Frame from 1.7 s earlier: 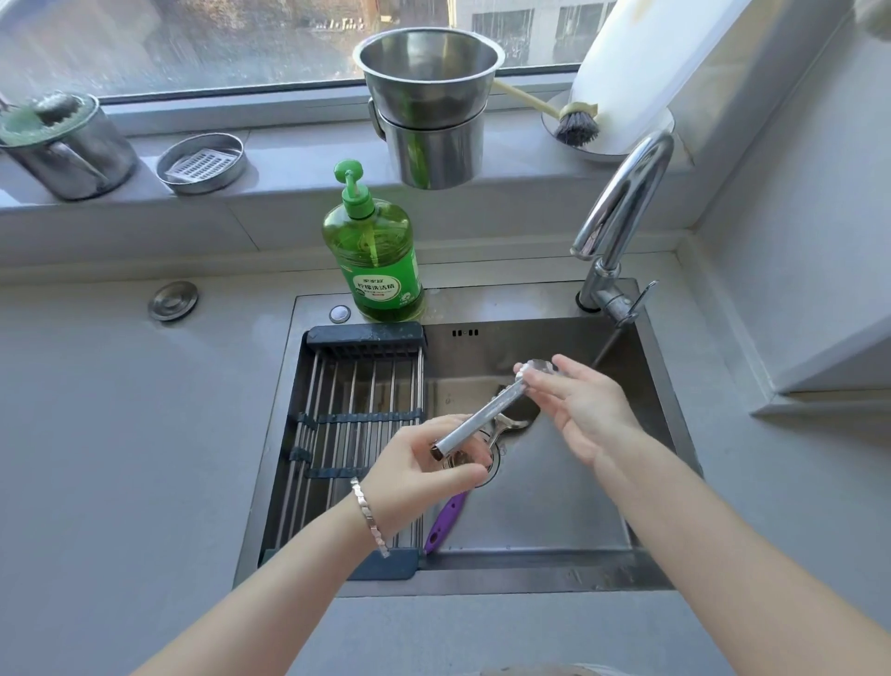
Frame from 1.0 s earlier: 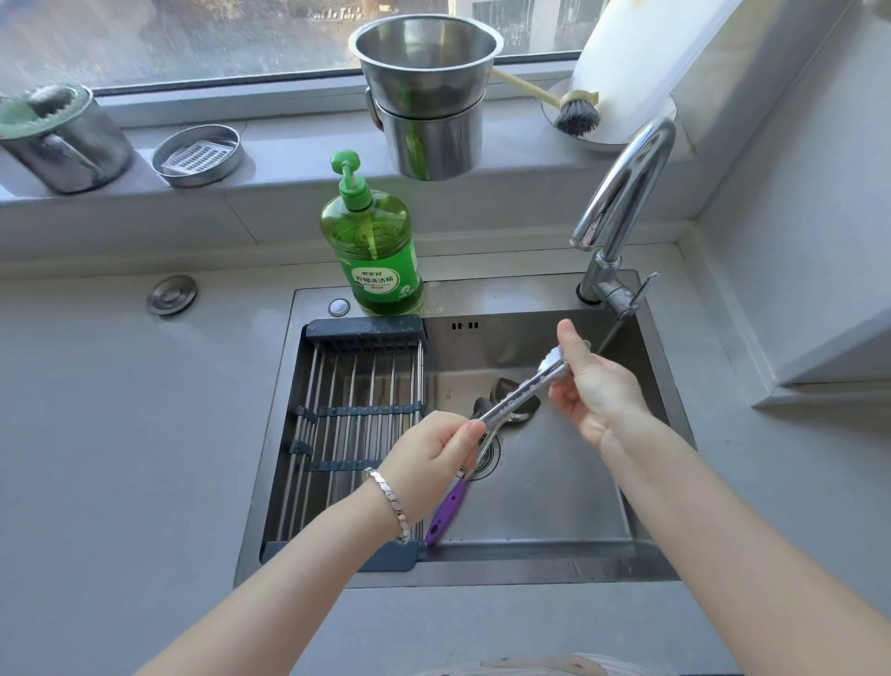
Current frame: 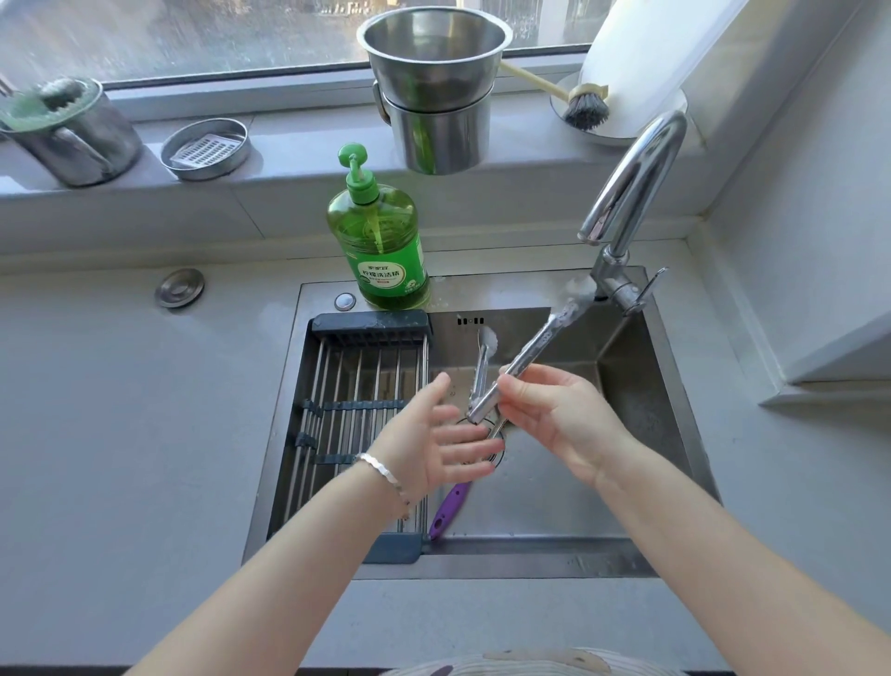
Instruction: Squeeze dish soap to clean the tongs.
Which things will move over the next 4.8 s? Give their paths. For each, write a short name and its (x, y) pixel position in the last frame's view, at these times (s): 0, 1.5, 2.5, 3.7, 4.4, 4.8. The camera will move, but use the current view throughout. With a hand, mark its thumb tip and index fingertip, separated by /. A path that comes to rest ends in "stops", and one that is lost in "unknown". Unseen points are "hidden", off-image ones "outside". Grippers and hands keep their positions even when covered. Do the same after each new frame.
metal tongs: (518, 362) (498, 397) (489, 388) (468, 368) (487, 379) (485, 374)
left hand: (457, 380)/(477, 407) (476, 430)/(460, 464) (459, 412)/(445, 444) (475, 384)/(464, 449) (475, 412)/(482, 430) (471, 414)/(481, 430)
right hand: (492, 379)/(489, 369) (513, 401)/(517, 407) (512, 438)/(516, 403) (474, 451)/(458, 415) (495, 391)/(486, 402) (524, 380)/(503, 389)

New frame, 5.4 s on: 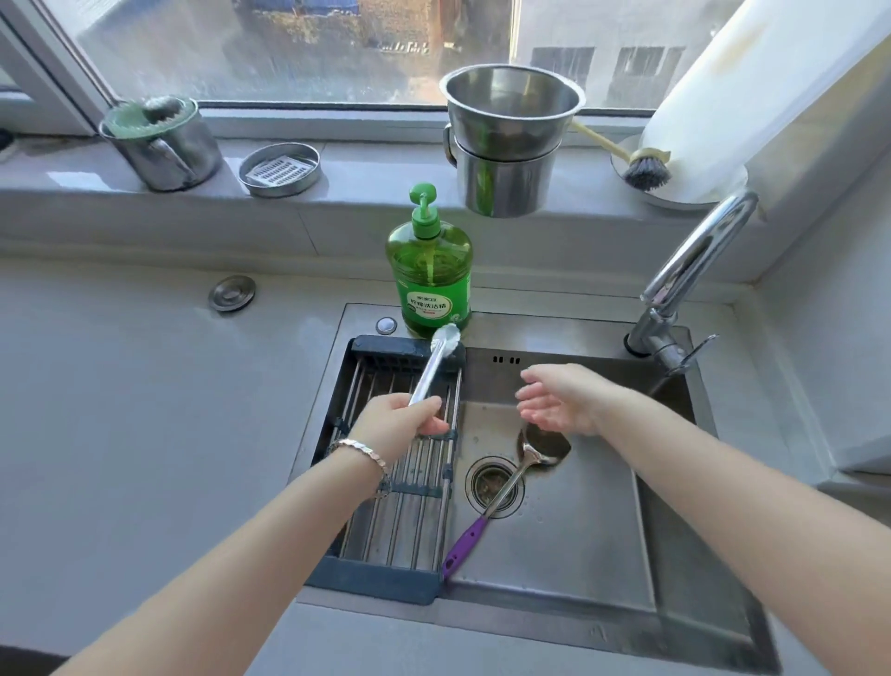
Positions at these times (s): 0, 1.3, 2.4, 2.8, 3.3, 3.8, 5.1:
metal tongs: (427, 376) (406, 325) (516, 356) (515, 411) (517, 431) (526, 436) (535, 404)
left hand: (439, 393)/(437, 422) (416, 348)/(419, 354) (487, 419)/(482, 425) (491, 454)/(474, 467) (496, 471)/(486, 484) (493, 471)/(486, 482) (589, 511)/(581, 476)
right hand: (520, 376)/(511, 402) (412, 193)/(407, 211) (447, 436)/(447, 360) (523, 409)/(522, 343) (508, 458)/(502, 383) (566, 372)/(564, 391) (490, 500)/(475, 409)

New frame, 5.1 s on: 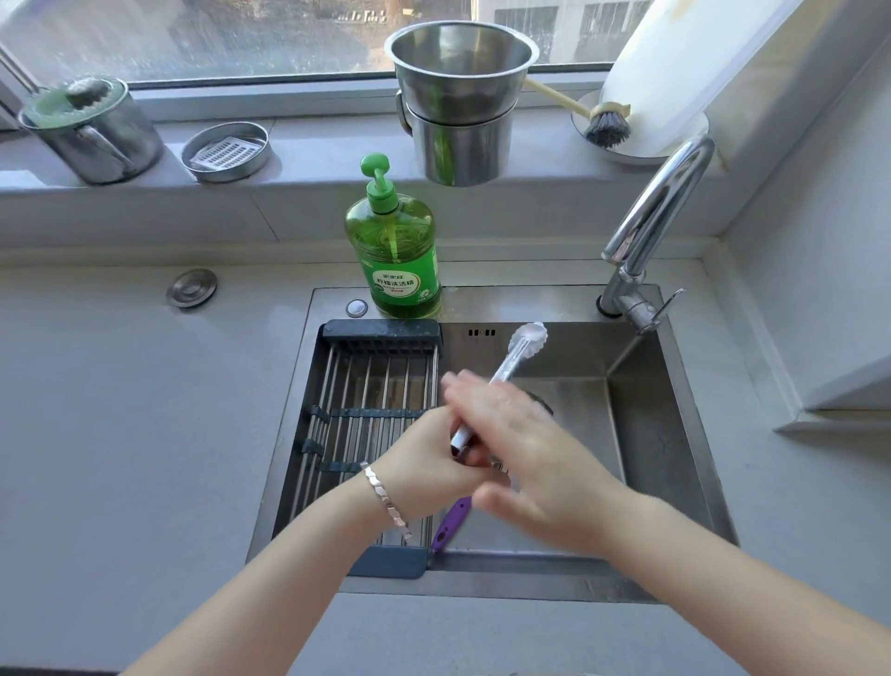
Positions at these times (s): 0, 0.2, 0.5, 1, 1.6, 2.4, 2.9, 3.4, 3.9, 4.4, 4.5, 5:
metal tongs: (501, 374) (493, 379) (497, 378) (466, 412) (426, 376) (481, 400) (499, 397) (499, 393) (495, 390) (517, 402) (524, 406) (507, 376)
left hand: (560, 475)/(551, 441) (512, 472)/(507, 446) (505, 474)/(509, 448) (483, 469)/(452, 436) (455, 440)/(458, 441) (470, 448)/(461, 462) (482, 430)/(478, 467) (472, 414)/(439, 449) (468, 415)/(443, 448) (487, 425)/(477, 459) (489, 428)/(484, 461) (490, 415)/(490, 442)
right hand: (456, 474)/(443, 384) (444, 511)/(433, 411) (450, 487)/(437, 407) (477, 448)/(468, 375) (480, 461)/(482, 410) (537, 409)/(524, 413) (553, 413)/(540, 403) (533, 436)/(538, 413) (565, 427)/(557, 410) (549, 394)/(535, 408) (531, 403)/(520, 413) (487, 409)/(479, 416)

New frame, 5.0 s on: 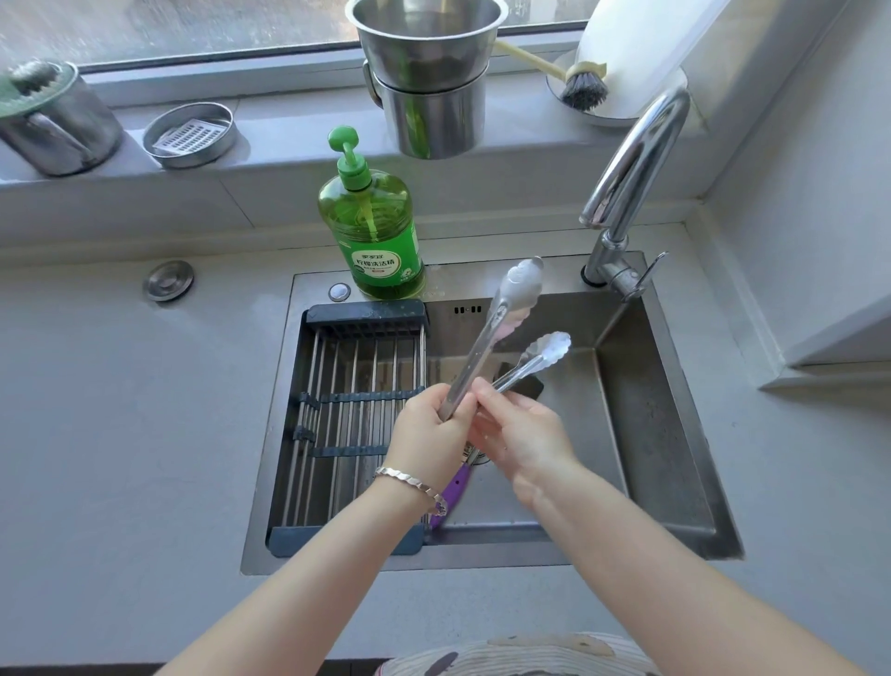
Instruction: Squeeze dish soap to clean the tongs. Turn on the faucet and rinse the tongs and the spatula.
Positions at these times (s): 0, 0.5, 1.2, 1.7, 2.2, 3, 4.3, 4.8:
metal tongs: (490, 348) (481, 364) (483, 368) (529, 304) (540, 295) (541, 313) (566, 270) (542, 303)
left hand: (475, 388)/(476, 414) (471, 377)/(477, 398) (473, 354)/(479, 389) (540, 318)/(549, 337) (545, 312)/(554, 328) (543, 336)/(541, 359) (568, 266)/(568, 318) (534, 327)/(542, 344)
right hand: (471, 382)/(464, 390) (443, 411)/(453, 404) (575, 365)/(538, 393) (648, 241)/(632, 285) (657, 263)/(635, 290) (550, 289)/(536, 298) (557, 273)/(548, 278) (564, 260)/(557, 258)

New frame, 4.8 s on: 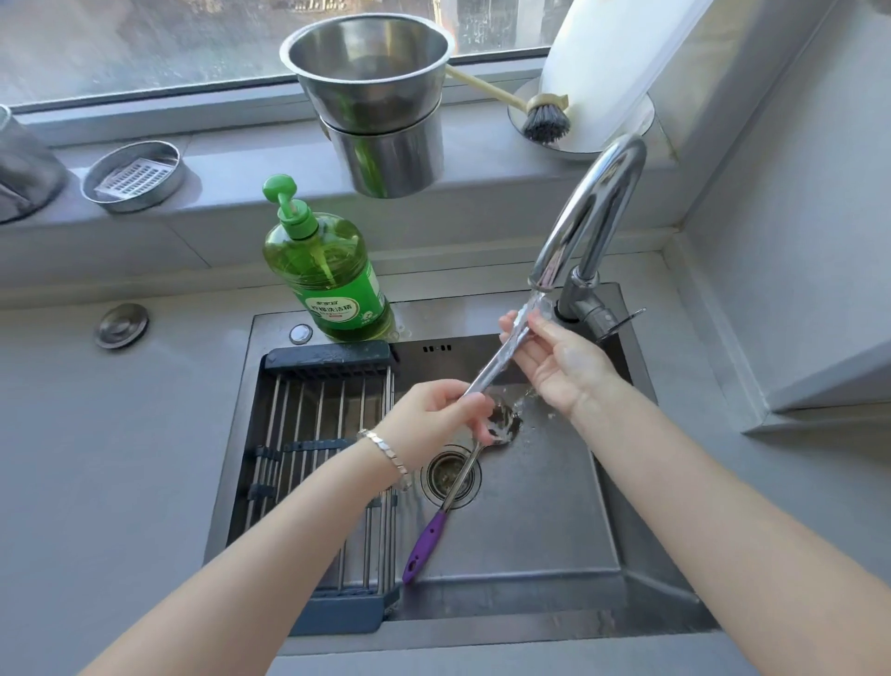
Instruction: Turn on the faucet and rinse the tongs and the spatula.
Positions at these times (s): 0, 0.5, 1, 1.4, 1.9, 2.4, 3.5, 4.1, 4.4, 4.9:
metal tongs: (497, 362) (471, 376) (540, 403) (524, 383) (481, 363) (467, 374) (482, 356) (427, 410) (497, 396) (522, 423)
left hand: (488, 393)/(498, 409) (473, 416)/(483, 414) (564, 359)/(555, 331) (514, 306)/(526, 326) (461, 341)/(458, 365) (425, 377)/(419, 397) (457, 385)/(465, 393) (396, 421)/(409, 419) (474, 393)/(487, 401) (529, 448)/(537, 456)
right hand: (522, 313)/(513, 312) (500, 325)/(480, 343) (543, 368)/(514, 387) (528, 366)/(516, 390) (462, 349)/(499, 375) (497, 357)/(499, 365) (551, 368)/(559, 360) (489, 358)/(474, 362) (555, 336)/(545, 353) (580, 373)/(582, 403)

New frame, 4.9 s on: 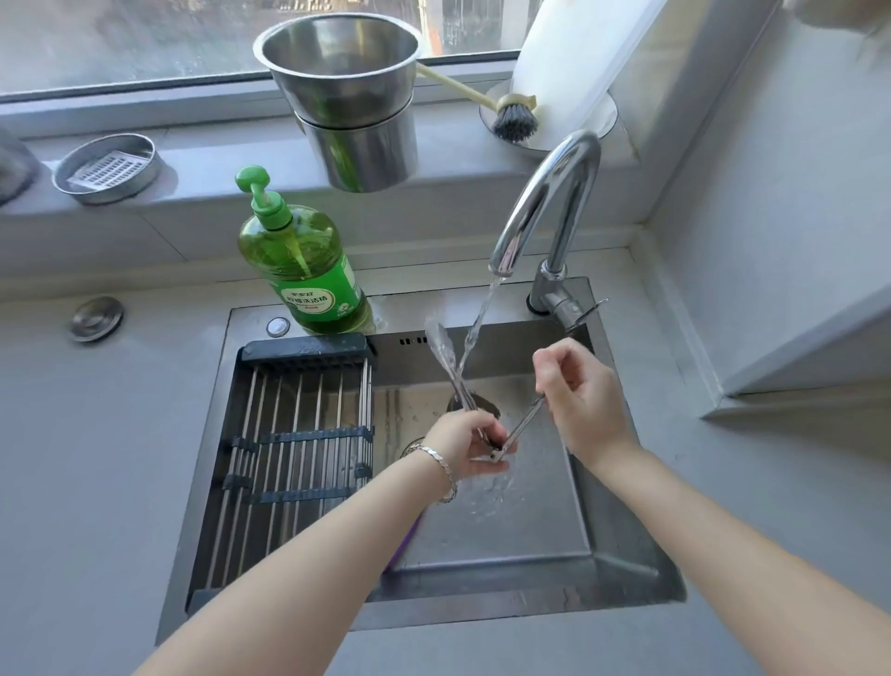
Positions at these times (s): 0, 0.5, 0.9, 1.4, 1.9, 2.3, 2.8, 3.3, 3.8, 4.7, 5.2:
metal tongs: (487, 404) (477, 409) (400, 412) (469, 369) (479, 375) (387, 491) (374, 491) (419, 465) (460, 449) (468, 457) (438, 419)
metal spatula with purple handle: (412, 537) (412, 537) (412, 537) (412, 537) (412, 537) (412, 537) (412, 456) (433, 401) (484, 411) (422, 356) (416, 342)
left hand: (497, 431)/(503, 437) (489, 416)/(491, 422) (383, 383)/(390, 418) (451, 365)/(456, 375) (470, 368)/(462, 386) (412, 417)/(416, 408) (394, 435)/(403, 425) (468, 400)/(458, 387) (481, 347)/(473, 375) (387, 330)/(420, 356) (342, 305)/(369, 325)
right hand: (537, 353)/(541, 382) (513, 375)/(528, 404) (458, 340)/(456, 370) (539, 363)/(524, 385) (534, 428)/(528, 435) (476, 471)/(471, 470) (442, 439)/(443, 436) (452, 428)/(454, 423) (485, 320)/(476, 372) (415, 358)/(408, 320) (449, 339)/(440, 348)

